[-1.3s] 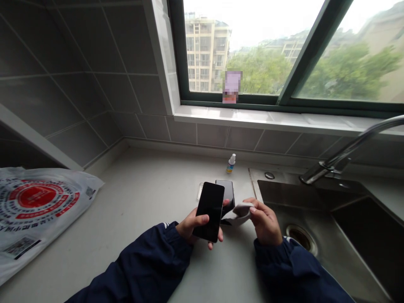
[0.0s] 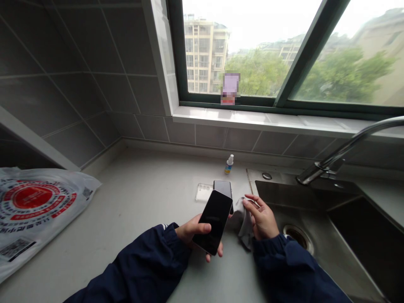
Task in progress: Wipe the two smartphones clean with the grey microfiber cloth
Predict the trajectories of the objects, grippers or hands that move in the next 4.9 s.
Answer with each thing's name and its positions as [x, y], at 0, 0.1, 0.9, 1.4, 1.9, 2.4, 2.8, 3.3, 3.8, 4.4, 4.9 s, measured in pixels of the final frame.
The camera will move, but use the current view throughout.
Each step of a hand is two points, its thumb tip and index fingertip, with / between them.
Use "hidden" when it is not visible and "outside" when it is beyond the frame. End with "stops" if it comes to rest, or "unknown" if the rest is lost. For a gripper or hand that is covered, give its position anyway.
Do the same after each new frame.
black smartphone with light edges: [213, 222] [213, 224] [211, 220] [206, 212] [205, 212] [205, 212] [203, 206] [212, 220] [209, 222] [209, 214] [210, 214]
grey microfiber cloth: [243, 221] [242, 221] [238, 221] [229, 212] [229, 211] [232, 216] [234, 218] [250, 203] [221, 215] [206, 243] [203, 227]
left hand: [210, 226]/[229, 217] [212, 230]/[230, 219] [204, 220]/[226, 215] [194, 206]/[222, 206] [192, 207]/[221, 204] [193, 209]/[221, 204] [193, 200]/[218, 198] [202, 199]/[232, 213] [203, 201]/[231, 214] [196, 197]/[224, 207] [194, 198]/[228, 217]
right hand: [243, 201]/[246, 196] [244, 201]/[247, 196] [245, 201]/[248, 197] [236, 207]/[235, 197] [234, 211]/[234, 208] [243, 210]/[239, 203] [236, 213]/[228, 202] [252, 199]/[245, 195] [226, 229]/[218, 204] [212, 275]/[197, 236] [194, 267]/[196, 220]

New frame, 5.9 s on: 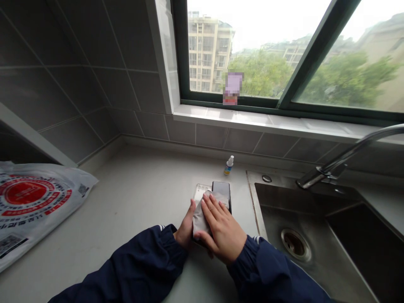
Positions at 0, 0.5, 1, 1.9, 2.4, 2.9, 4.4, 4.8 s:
black smartphone with light edges: [207, 222] [207, 213] [206, 211] [207, 217] [206, 213] hidden [206, 213] [207, 214]
grey microfiber cloth: [205, 215] [204, 231] [206, 225] [207, 223] [202, 227] [203, 225] [203, 232] [208, 229]
left hand: [194, 199]/[218, 198] [193, 196]/[223, 214] [193, 196]/[221, 217] [195, 199]/[223, 207] [190, 196]/[219, 207] unknown
right hand: [196, 233]/[201, 201] [190, 281]/[192, 228] [186, 290]/[190, 231] [195, 261]/[201, 214] outside/[186, 241] [192, 269]/[193, 219] [193, 298]/[195, 241] [200, 274]/[202, 226]

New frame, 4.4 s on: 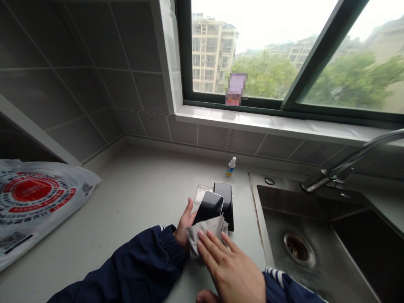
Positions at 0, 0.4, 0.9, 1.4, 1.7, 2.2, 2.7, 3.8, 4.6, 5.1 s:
black smartphone with light edges: [207, 215] [208, 216] [206, 224] [208, 219] [205, 227] [206, 230] [206, 230] hidden [209, 218] [209, 221]
grey microfiber cloth: [204, 235] [209, 232] [214, 221] [209, 226] [215, 212] [210, 213] [210, 217] [203, 226] [206, 224] [206, 222]
left hand: [193, 198]/[219, 207] [196, 199]/[223, 208] [197, 200]/[223, 207] [196, 199]/[224, 210] [199, 202]/[223, 207] stops
right hand: [193, 302]/[196, 243] [200, 278]/[203, 228] [204, 253]/[211, 215] [201, 274]/[202, 228] [208, 233]/[213, 202] [204, 227]/[209, 199] [203, 236]/[207, 203] [186, 270]/[187, 228] [184, 275]/[189, 230] [193, 251]/[194, 218]

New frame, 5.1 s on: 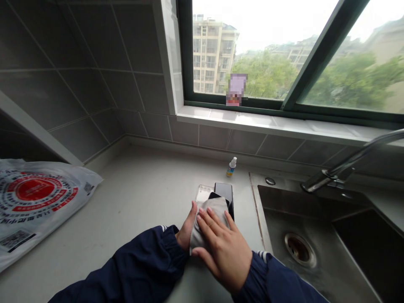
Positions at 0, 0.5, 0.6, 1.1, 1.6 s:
black smartphone with light edges: [210, 220] [210, 234] [211, 235] [212, 236] [212, 232]
grey microfiber cloth: [207, 221] [212, 221] [211, 220] [214, 220] [216, 215]
left hand: [196, 201]/[223, 211] [201, 209]/[228, 223] [202, 210]/[229, 241] [204, 209]/[227, 248] [201, 206]/[230, 230]
right hand: [194, 250]/[195, 217] [208, 221]/[208, 206] [209, 219]/[209, 204] [216, 211]/[215, 201] [222, 206]/[222, 201]

